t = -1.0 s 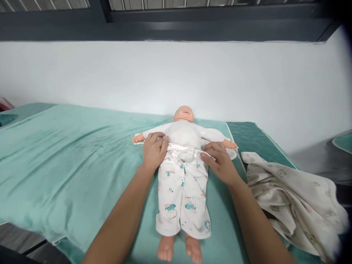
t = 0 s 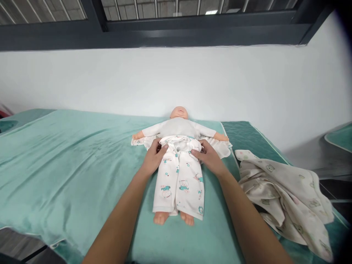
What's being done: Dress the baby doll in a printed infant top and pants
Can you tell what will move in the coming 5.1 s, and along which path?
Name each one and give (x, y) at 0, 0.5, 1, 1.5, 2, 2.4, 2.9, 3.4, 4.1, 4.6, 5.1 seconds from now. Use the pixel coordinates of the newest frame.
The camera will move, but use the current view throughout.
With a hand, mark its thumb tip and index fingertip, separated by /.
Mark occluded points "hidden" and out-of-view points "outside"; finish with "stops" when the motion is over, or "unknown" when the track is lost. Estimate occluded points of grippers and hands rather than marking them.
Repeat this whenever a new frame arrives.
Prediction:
left hand: (167, 145)/(166, 142) (166, 144)/(166, 142) (167, 145)/(167, 143) (167, 145)/(166, 143) (166, 145)/(166, 143) (166, 145)/(166, 143) (166, 148)/(164, 146) (169, 151)/(164, 154) (167, 150)/(163, 155) (166, 150)/(163, 155) (165, 157)/(162, 162)
right hand: (192, 151)/(194, 146) (188, 137)/(188, 132) (187, 133)/(187, 134) (193, 131)/(191, 129) (194, 132)/(191, 128) (196, 136)/(194, 129) (180, 156)/(186, 138) (182, 154)/(189, 152) (190, 167)/(193, 154) (186, 162)/(194, 162) (186, 158)/(193, 162)

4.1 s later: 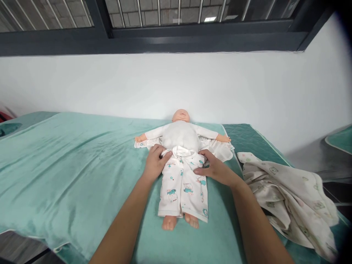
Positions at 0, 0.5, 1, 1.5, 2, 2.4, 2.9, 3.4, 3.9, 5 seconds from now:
white baby pants with teal print: (183, 184) (183, 185) (181, 185) (182, 189) (182, 185) (183, 177) (182, 184) (181, 188) (170, 252) (143, 191)
left hand: (171, 152)/(167, 157) (170, 152)/(167, 157) (170, 159)/(167, 164) (173, 173)/(168, 170) (173, 168)/(169, 165) (173, 164)/(170, 163) (172, 180)/(168, 177) (168, 195)/(165, 194) outside/(132, 237) (142, 164)/(138, 152)
right hand: (194, 169)/(196, 156) (191, 164)/(198, 165) (190, 161)/(197, 165) (191, 173)/(200, 178) (191, 178)/(194, 174) (190, 174)/(194, 165) (192, 178)/(195, 174) (188, 220)/(193, 192) unknown

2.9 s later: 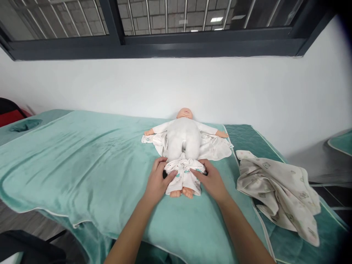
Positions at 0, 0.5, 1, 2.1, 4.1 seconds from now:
baby doll with white cloth body: (184, 134) (184, 134) (184, 134) (184, 134) (127, 131)
white baby pants with teal print: (184, 176) (182, 179) (172, 222) (149, 178) (155, 178)
white baby top with teal print: (215, 147) (215, 147) (215, 147) (215, 147) (190, 153)
left hand: (175, 170)/(171, 168) (171, 181)/(169, 181) (146, 210)/(146, 200) (150, 154)/(146, 144) (113, 135)/(110, 135)
right hand: (192, 169)/(195, 166) (188, 200)/(193, 179) outside/(197, 222) (155, 142)/(157, 136) (159, 120)/(163, 127)

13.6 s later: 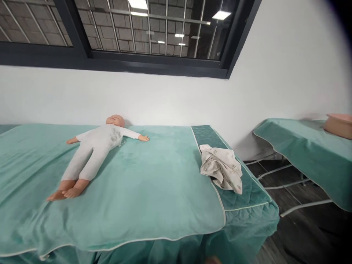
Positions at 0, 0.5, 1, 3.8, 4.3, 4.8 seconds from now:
cream printed baby top: (222, 163) (220, 157) (213, 155) hidden hidden (178, 179)
cream printed baby pants: (221, 177) (216, 170) (219, 169) (231, 186) (232, 181) (233, 177)
right hand: (195, 236)/(195, 238) (217, 176)/(221, 165) (225, 161)/(223, 160) (245, 173)/(231, 168) unknown

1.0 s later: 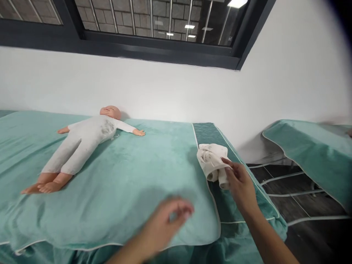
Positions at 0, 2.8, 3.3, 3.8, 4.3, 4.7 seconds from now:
cream printed baby top: (212, 158) hidden hidden (169, 183) (169, 199) (161, 171)
cream printed baby pants: (218, 175) (231, 198) (233, 191) (234, 186) (229, 182) (229, 182)
right hand: (225, 167)/(223, 165) (250, 189)/(232, 179) unknown

